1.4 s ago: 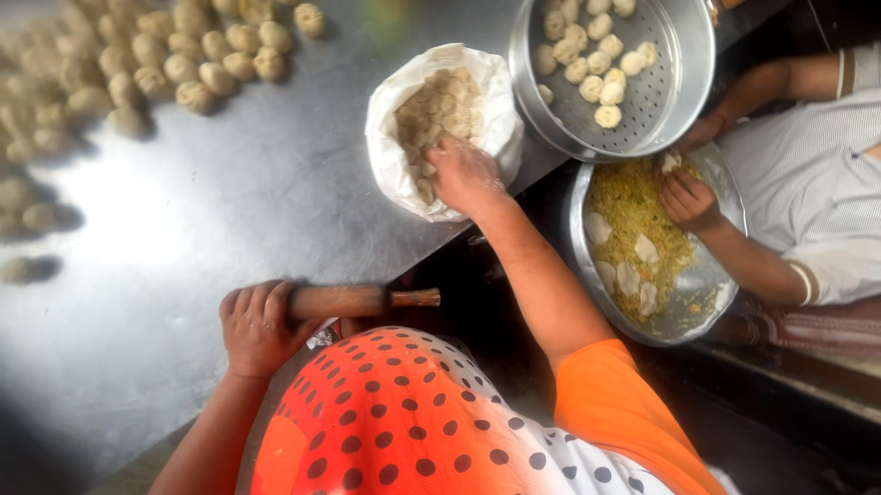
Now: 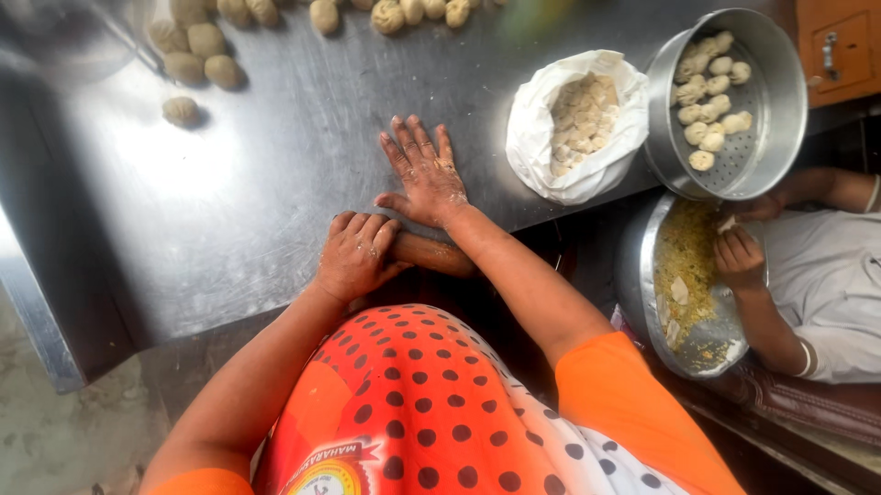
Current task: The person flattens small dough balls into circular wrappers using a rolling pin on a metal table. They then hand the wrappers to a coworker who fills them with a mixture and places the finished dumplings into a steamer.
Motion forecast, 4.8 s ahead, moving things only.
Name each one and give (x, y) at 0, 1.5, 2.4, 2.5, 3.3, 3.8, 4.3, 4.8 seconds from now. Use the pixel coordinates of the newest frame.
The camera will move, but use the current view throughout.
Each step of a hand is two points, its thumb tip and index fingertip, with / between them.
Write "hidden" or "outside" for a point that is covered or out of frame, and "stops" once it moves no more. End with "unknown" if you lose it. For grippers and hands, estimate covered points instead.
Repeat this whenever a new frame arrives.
wooden rolling pin: (417, 252) (424, 202) (415, 249) (417, 234) (435, 169) (417, 243) (413, 261) (424, 200)
small dough piece: hidden (419, 191) (419, 191) (419, 191) (419, 191) (415, 202) (409, 234) (429, 221)
left hand: (405, 266)/(394, 224) (425, 218)/(398, 145) (394, 262)/(381, 231) (395, 252)/(384, 222) (432, 149)/(412, 87) (400, 260)/(388, 223) (393, 270)/(384, 233) (427, 199)/(403, 136)
right hand: (380, 201)/(389, 138) (439, 218)/(467, 199) (443, 208)/(448, 207) (444, 217)/(456, 215) (455, 154)/(475, 160) (420, 196)/(432, 168) (426, 202)/(428, 195) (447, 199)/(467, 186)

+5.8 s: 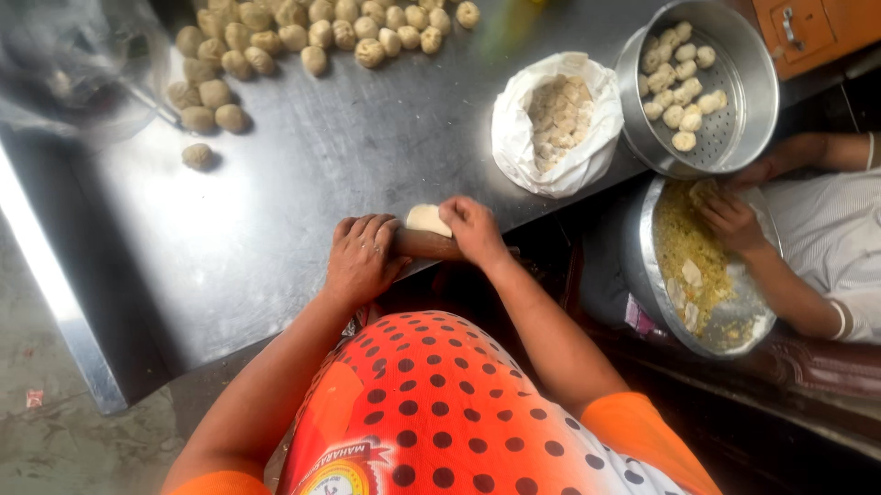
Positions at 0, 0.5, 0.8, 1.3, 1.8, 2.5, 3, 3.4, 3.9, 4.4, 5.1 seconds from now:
wooden rolling pin: (418, 243) (421, 271) (416, 269) (415, 275) (412, 259) (421, 258) (429, 268) (432, 251) (430, 212) (431, 207) (424, 266)
small dough piece: (427, 220) (468, 217) (671, 242) (658, 249) (658, 249) hidden hidden hidden hidden hidden hidden
small dough piece: hidden hidden hidden hidden hidden (415, 215) (423, 202) (430, 192) (430, 192) (430, 192) (417, 224)
left hand: (406, 259)/(395, 221) (399, 280)/(395, 246) (403, 277)/(390, 245) (406, 282)/(395, 246) (394, 266)/(381, 232) (408, 264)/(393, 231) (414, 281)/(402, 239) (417, 266)/(400, 231) (441, 213)/(405, 152) (430, 219)/(401, 159) (402, 282)/(392, 247)
right hand: (441, 209)/(440, 210) (464, 214)/(463, 210) (673, 245)/(676, 239) (682, 258)/(683, 254) (525, 160)/(532, 150) (422, 228)/(414, 223) (386, 226)/(395, 168) (447, 197)/(451, 194) (451, 211)/(469, 203) (449, 209)/(470, 195) (427, 213)/(428, 210)

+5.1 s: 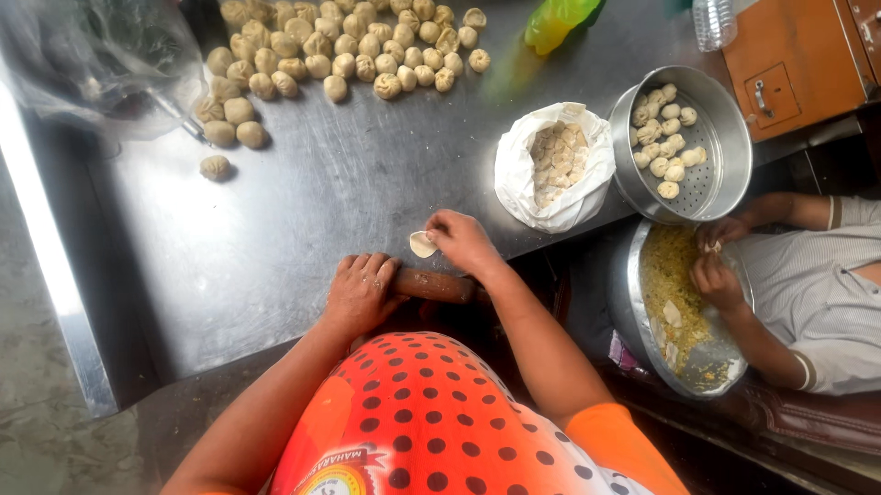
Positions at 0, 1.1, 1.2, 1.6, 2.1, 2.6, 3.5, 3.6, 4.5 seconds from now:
wooden rolling pin: (425, 285) (434, 208) (435, 203) (431, 259) (430, 292) (432, 218) (430, 278) (432, 284) (414, 297)
small dough piece: (423, 243) (427, 227) (427, 227) (428, 252) (427, 238) (431, 206) (422, 222) (419, 230) (546, 297)
left hand: (403, 299)/(396, 264) (434, 191)/(415, 140) (436, 194)/(415, 139) (417, 272)/(400, 230) (408, 299)/(401, 265) (428, 226)/(409, 176) (415, 290)/(405, 255) (415, 293)/(407, 260) (400, 302)/(394, 274)
right hand: (431, 234)/(432, 231) (450, 192)/(469, 196) (452, 192)/(470, 195) (443, 251)/(450, 241) (446, 227)/(443, 225) (448, 223)/(467, 212) (423, 208)/(425, 203) (418, 210)/(421, 207) (559, 283)/(555, 277)

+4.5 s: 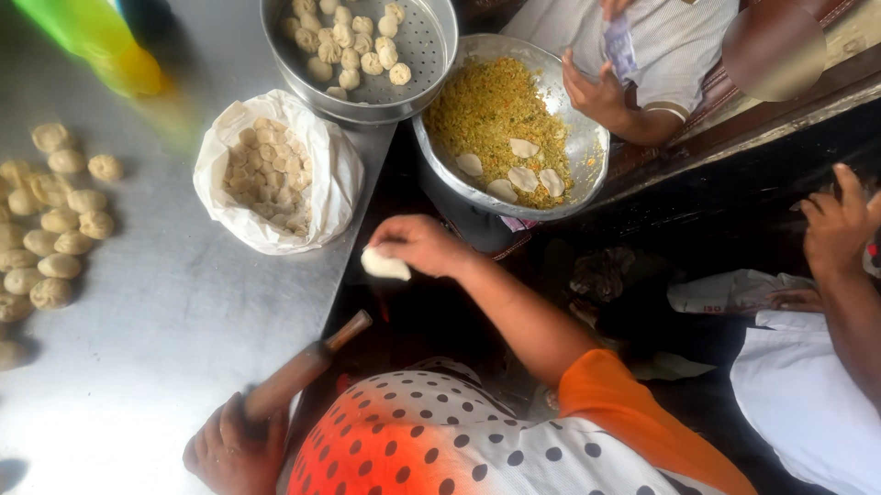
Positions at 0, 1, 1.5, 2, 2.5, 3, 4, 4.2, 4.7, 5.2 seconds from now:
wooden rolling pin: (282, 384) (272, 375) (247, 394) (252, 386) (258, 396) (262, 391) (264, 388) (260, 389) (232, 325) (234, 340)
small dough piece: (384, 264) (483, 148) stops
small dough piece: hidden hidden hidden (160, 312) (148, 445) (159, 432) (180, 407) (138, 437) (123, 413) (123, 413)
left hand: (276, 399)/(240, 394) (269, 390)/(228, 382) (241, 416)/(191, 410) (246, 411)/(199, 400) (258, 413)/(207, 403) (261, 409)/(213, 398) (262, 409)/(218, 397) (259, 410)/(215, 400) (215, 324)/(135, 297) (234, 351)/(159, 325)
right hand: (377, 251)/(371, 246) (418, 145)/(415, 139) (276, 202)/(254, 186) (250, 248)/(239, 231) (226, 351)/(221, 337) (187, 365)/(139, 323) (257, 347)/(249, 323) (236, 355)/(226, 332) (238, 296)/(266, 273) (251, 329)/(264, 293)

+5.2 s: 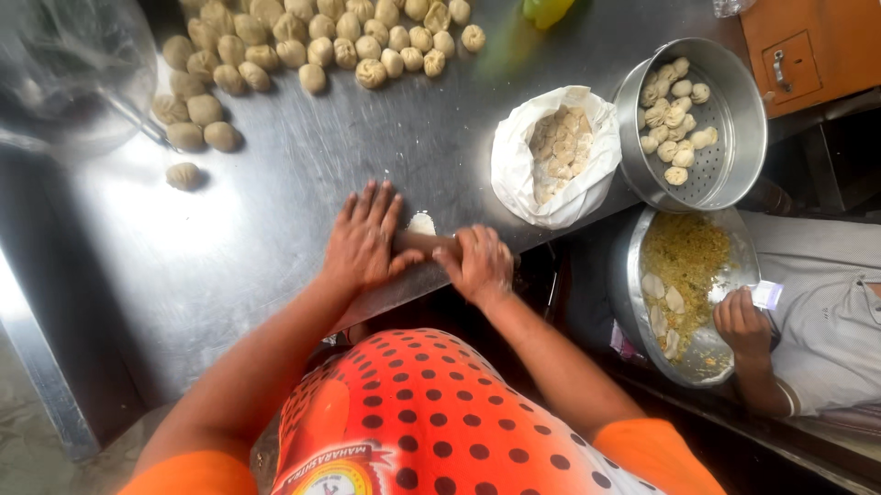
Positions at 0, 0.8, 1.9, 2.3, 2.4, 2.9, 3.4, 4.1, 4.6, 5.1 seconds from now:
wooden rolling pin: (420, 245) (411, 302) (423, 228) (417, 242) (424, 214) (412, 270) (409, 300) (430, 186) (417, 268) (416, 315)
small dough piece: (421, 224) (405, 251) (416, 238) (416, 238) (416, 238) (416, 238) (420, 209) (425, 218) (425, 218) (400, 236)
left hand: (421, 253)/(395, 189) (391, 318)/(380, 282) (419, 219)/(394, 159) (416, 236)/(394, 179) (422, 194)/(400, 138) (403, 277)/(379, 223) (389, 313)/(378, 279) (434, 156)/(409, 104) (404, 284)/(392, 239) (399, 324)/(394, 289)
right hand: (437, 249)/(459, 235) (408, 220)/(409, 206) (438, 210)/(458, 216) (434, 237)/(457, 234) (442, 191)/(461, 198) (417, 278)/(430, 246) (442, 211)/(437, 213) (453, 166)/(466, 178) (441, 240)/(450, 235) (412, 227)/(416, 223)

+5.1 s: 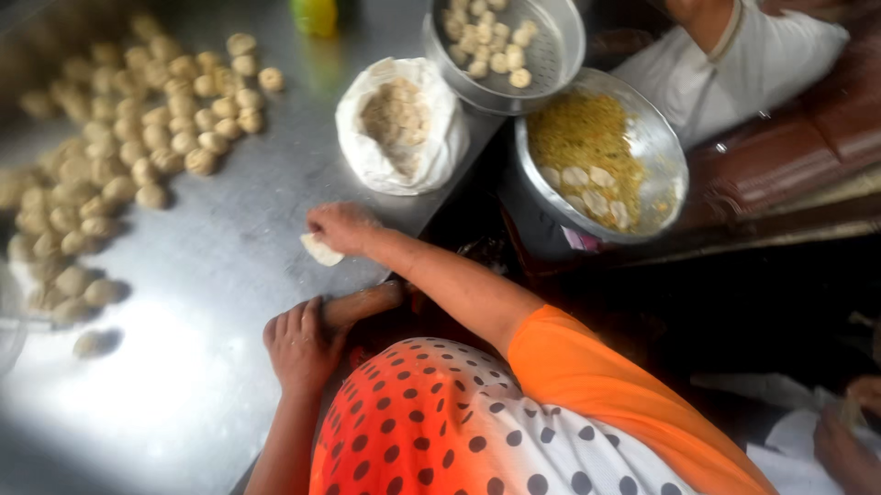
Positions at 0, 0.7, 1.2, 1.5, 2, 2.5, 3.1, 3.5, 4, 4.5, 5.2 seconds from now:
wooden rolling pin: (355, 307) (353, 312) (340, 302) (339, 297) (337, 290) (339, 289) (340, 307) (338, 316) (336, 306) (301, 262) (317, 288)
small dough piece: (322, 247) (545, 181) (567, 162) stops
small dough piece: hidden hidden hidden hidden hidden (419, 147) (319, 279) (317, 273) (315, 266) stops
left hand: (344, 323)/(319, 296) (346, 324)/(318, 301) (339, 316)/(303, 300) (334, 315)/(299, 297) (328, 311)/(294, 291) (327, 309)/(294, 290) (332, 324)/(297, 309) (337, 335)/(296, 316) (335, 333)/(302, 319) (302, 260)/(229, 235) (323, 301)/(268, 278)
right hand: (317, 233)/(319, 228) (569, 171)/(570, 165) (530, 163)/(528, 160) (403, 173)/(400, 157) (399, 196)/(401, 180) (413, 155)/(412, 139) (315, 282)/(310, 277) (278, 312)/(242, 263) (290, 254)/(294, 243) (301, 241)/(322, 226) (333, 277)/(341, 256)

